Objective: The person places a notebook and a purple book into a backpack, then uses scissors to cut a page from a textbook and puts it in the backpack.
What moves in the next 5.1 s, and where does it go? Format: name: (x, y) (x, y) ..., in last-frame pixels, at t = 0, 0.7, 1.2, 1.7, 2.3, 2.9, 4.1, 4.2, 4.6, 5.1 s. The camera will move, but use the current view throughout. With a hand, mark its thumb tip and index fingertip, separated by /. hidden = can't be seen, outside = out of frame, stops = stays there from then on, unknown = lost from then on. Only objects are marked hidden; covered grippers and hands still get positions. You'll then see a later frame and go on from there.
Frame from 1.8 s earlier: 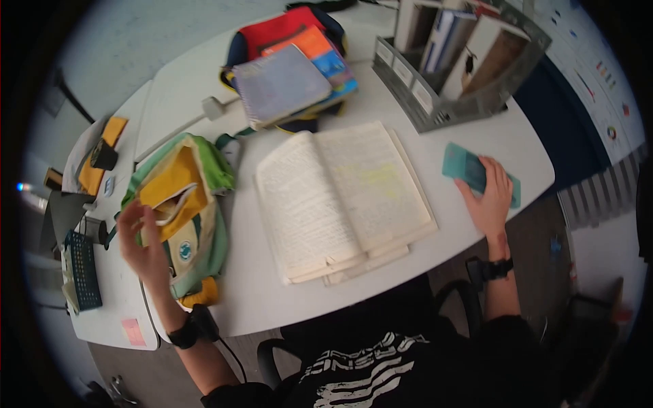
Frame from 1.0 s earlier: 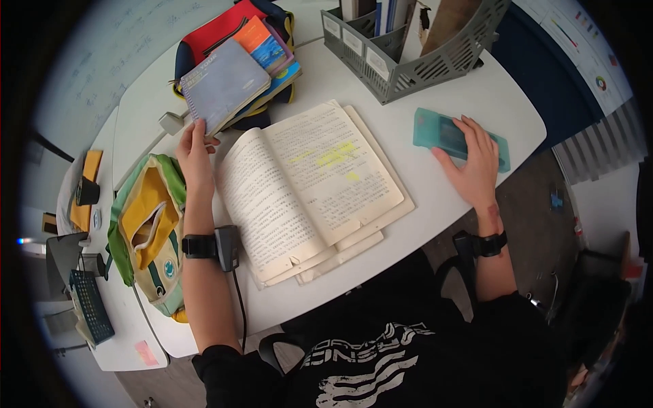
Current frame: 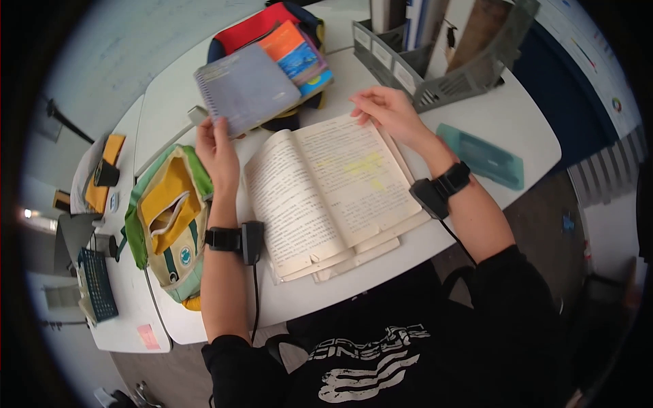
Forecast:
lavender spiral notebook: (246, 89) (307, 86) (332, 72) (341, 70) (336, 73) (339, 76) (328, 86) (329, 85) (329, 80) (330, 87)
orange and blue book: (293, 53) (293, 53) (293, 53) (293, 53) (293, 53) (293, 53) (271, 74) (269, 72) (267, 64) (267, 83)
left hand: (221, 118)/(224, 115) (269, 110)/(277, 107) (262, 114)/(254, 98) (262, 117)/(255, 95) (267, 123)/(257, 95) (258, 127)/(254, 108) (265, 94)/(246, 110) (262, 92)/(244, 107) (253, 77)/(255, 85) (249, 99)/(256, 98)
right hand: (356, 101)/(351, 102) (360, 92)/(354, 89) (372, 84)/(356, 86) (380, 80)/(368, 91) (378, 82)/(362, 87) (377, 82)/(361, 90) (347, 110)/(353, 106) (348, 109)/(354, 105) (355, 103)/(354, 96) (360, 96)/(354, 92)

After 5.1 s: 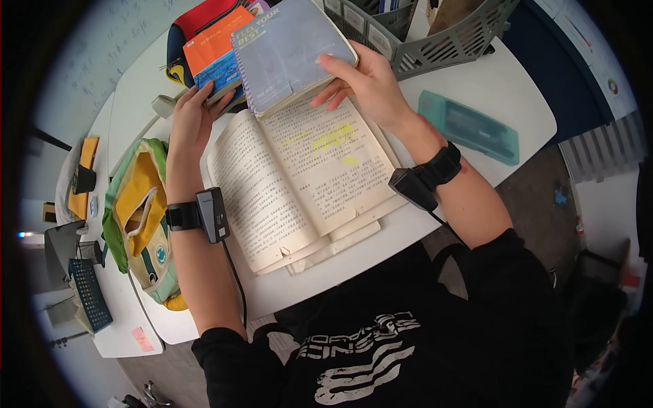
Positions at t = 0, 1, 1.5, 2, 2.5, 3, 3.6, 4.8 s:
lavender spiral notebook: (291, 55) (269, 49) (265, 47) (253, 43) (247, 45) (248, 59) (251, 55) (241, 59)
orange and blue book: (215, 59) (193, 64) (183, 64) (175, 73) (169, 73) (154, 68) (209, 128) hidden
left hand: (207, 80)/(216, 78) (206, 84)/(208, 79) (196, 77)/(198, 51) (209, 117)/(202, 62) (181, 82)/(200, 54) (203, 65)/(200, 56) (221, 75)/(217, 58) (168, 58)/(182, 44)
right hand: (323, 61)/(318, 59) (327, 55)/(307, 42) (322, 57)/(302, 54) (325, 56)/(303, 71) (318, 59)/(303, 67) (306, 74)/(292, 81) (295, 105)/(291, 86) (295, 124)/(288, 84)

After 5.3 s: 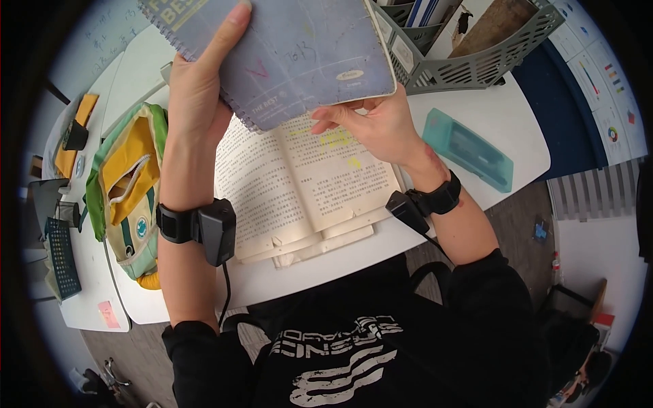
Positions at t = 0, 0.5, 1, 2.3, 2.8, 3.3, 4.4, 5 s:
lavender spiral notebook: (284, 43) (287, 40) (301, 48) (293, 38) (292, 23) (296, 37) (350, 23) (332, 30)
orange and blue book: hidden outside (280, 129) (199, 44) (192, 23) (204, 39) (272, 1) (256, 18)
left hand: (228, 15)/(237, 11) (266, 12)/(263, 11) (205, 29)/(249, 16) (253, 26)/(242, 23) (249, 4)/outside (221, 78)/(225, 56) (160, 257)/(144, 231) (160, 252)/(147, 247)
right hand: (317, 109)/(310, 98) (324, 108)/(311, 81) (339, 74)/(326, 59) (320, 86)/(315, 71) (350, 83)/(317, 73) (329, 94)/(312, 90) (361, 60)/(349, 62) (351, 64)/(343, 65)

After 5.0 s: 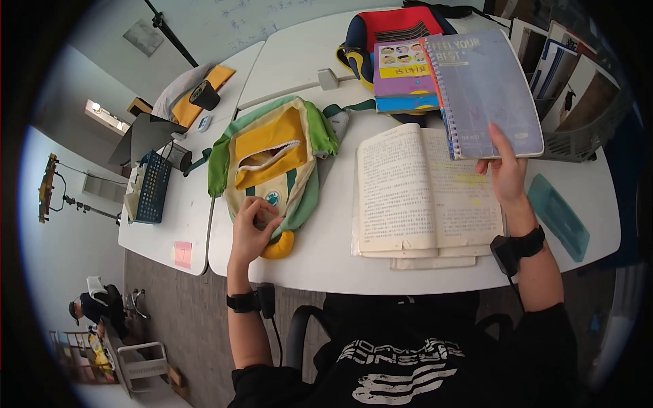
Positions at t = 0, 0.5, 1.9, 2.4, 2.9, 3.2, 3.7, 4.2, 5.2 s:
lavender spiral notebook: (483, 95) (481, 93) (467, 108) (468, 109) (468, 110) (466, 111) (465, 110) (428, 109) (282, 192)
orange and blue book: (430, 66) (428, 72) (420, 103) (420, 104) hidden hidden hidden (360, 128) hidden
green and yellow backpack: (271, 168) (269, 179) (268, 184) (266, 181) (286, 187) (276, 185) (277, 184) (281, 185) (280, 189)
left hand: (282, 222)/(272, 213) (291, 229)/(280, 225) (259, 181)/(251, 189) (198, 110)/(188, 116) (266, 167)/(252, 159) (304, 224)/(293, 205) (284, 208)/(283, 195) (238, 175)/(230, 178) (214, 131)/(200, 136)
right hand: (493, 126)/(486, 124) (493, 127)/(485, 124) (481, 130)/(474, 128) (479, 133)/(471, 134) (477, 131)/(470, 133) (476, 133)/(471, 135) (475, 131)/(470, 132) (465, 134)/(453, 132) (284, 200)/(283, 207)

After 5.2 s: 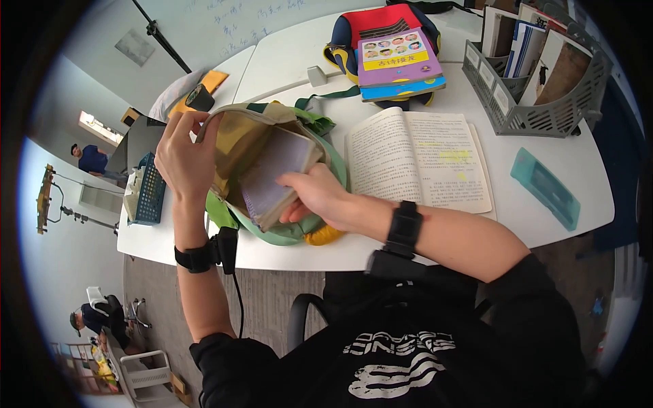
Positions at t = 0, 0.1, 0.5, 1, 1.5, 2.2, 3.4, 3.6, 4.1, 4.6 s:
lavender spiral notebook: (278, 171) (271, 173) (256, 171) (259, 162) stops
stack of books with purple cover: (398, 61) (398, 61) (398, 61) (398, 61) (398, 61) (398, 61) (411, 58) (408, 35) (362, 21) (322, 121)
green and yellow backpack: (276, 171) (275, 171) (276, 172) (277, 166) (271, 168) (276, 161) (274, 160) (273, 161) (262, 167) (262, 167)
left hand: (216, 115)/(204, 120) (217, 116)/(205, 120) (212, 121)/(201, 126) (216, 118)/(206, 119) (217, 126)/(207, 129) (293, 191)/(279, 194) (294, 190)/(281, 195) (295, 191)/(281, 195) (242, 150)/(271, 136) (263, 148)/(278, 133)
right hand: (279, 177)/(279, 186) (271, 175)/(274, 185) (258, 175)/(265, 180) (260, 170)/(267, 166) (269, 183)/(283, 183) (439, 70)/(436, 84) (418, 67)/(414, 68) (418, 51)/(411, 53) (418, 87)/(402, 83) (360, 164)/(353, 151)

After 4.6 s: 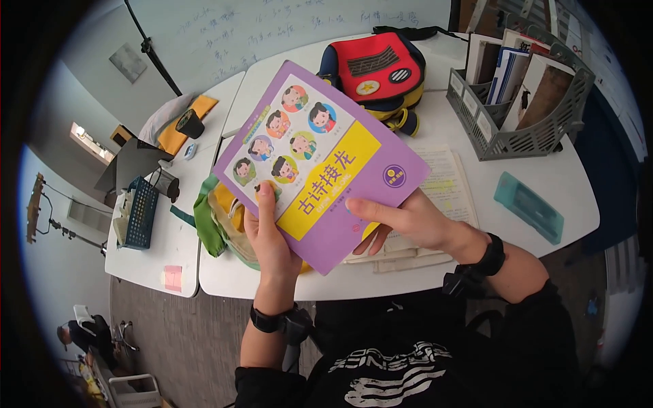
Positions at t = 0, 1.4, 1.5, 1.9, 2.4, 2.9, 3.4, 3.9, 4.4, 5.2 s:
stack of books with purple cover: (321, 168) (323, 240) (313, 232) (283, 222) (274, 212) (255, 203) (253, 203) (252, 207) hidden hidden
green and yellow backpack: (225, 219) (254, 181) (255, 182) (255, 186) (261, 203) (263, 209) (270, 210) (270, 208) (262, 200) (261, 191)
left hand: (259, 186)/(273, 169) (216, 147)/(209, 153) (218, 152)/(210, 156) (219, 165)/(214, 165) (220, 176)/(216, 174) (219, 175)/(217, 174) (231, 178)/(227, 178) (234, 185)/(229, 184) (279, 228)/(262, 193) (262, 209)/(259, 177)
right hand: (354, 205)/(345, 190) (353, 245)/(338, 244) (339, 238)/(323, 238) (301, 220)/(292, 225) (293, 207)/(284, 213) (265, 197)/(276, 189) (261, 196)/(268, 188) (258, 210)/(262, 209) (357, 208)/(349, 206) (440, 134)/(430, 137)

